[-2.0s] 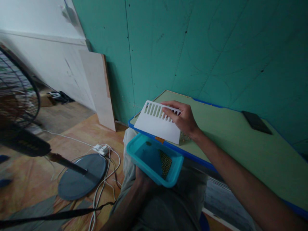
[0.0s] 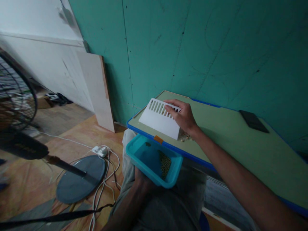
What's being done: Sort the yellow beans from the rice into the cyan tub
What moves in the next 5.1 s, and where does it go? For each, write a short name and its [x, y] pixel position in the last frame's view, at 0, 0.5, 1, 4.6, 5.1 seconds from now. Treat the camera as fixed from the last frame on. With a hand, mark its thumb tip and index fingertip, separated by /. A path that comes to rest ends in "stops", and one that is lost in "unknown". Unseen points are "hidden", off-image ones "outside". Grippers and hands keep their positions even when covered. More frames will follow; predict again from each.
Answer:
white slotted plastic scraper: [161, 119] [167, 114] [163, 117] [156, 123] [156, 123]
right hand: [165, 106]/[163, 103] [172, 102]/[171, 99] [169, 105]/[167, 101] [161, 109]/[159, 106] [160, 110]/[158, 107]

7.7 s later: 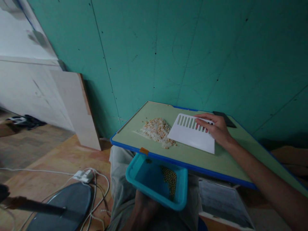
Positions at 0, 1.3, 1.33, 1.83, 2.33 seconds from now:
right hand: [195, 119]/[194, 117] [192, 123]/[190, 121] stops

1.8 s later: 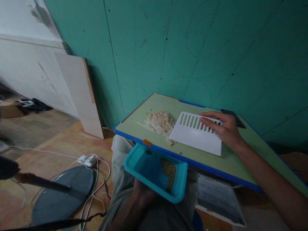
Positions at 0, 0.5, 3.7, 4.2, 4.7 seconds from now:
white slotted plastic scraper: [198, 133] [199, 134] [193, 138] [198, 126] [209, 123]
right hand: [200, 119]/[198, 116] [201, 120]/[198, 117] [196, 123]/[193, 120] [204, 113]/[203, 111] [213, 110]/[214, 109]

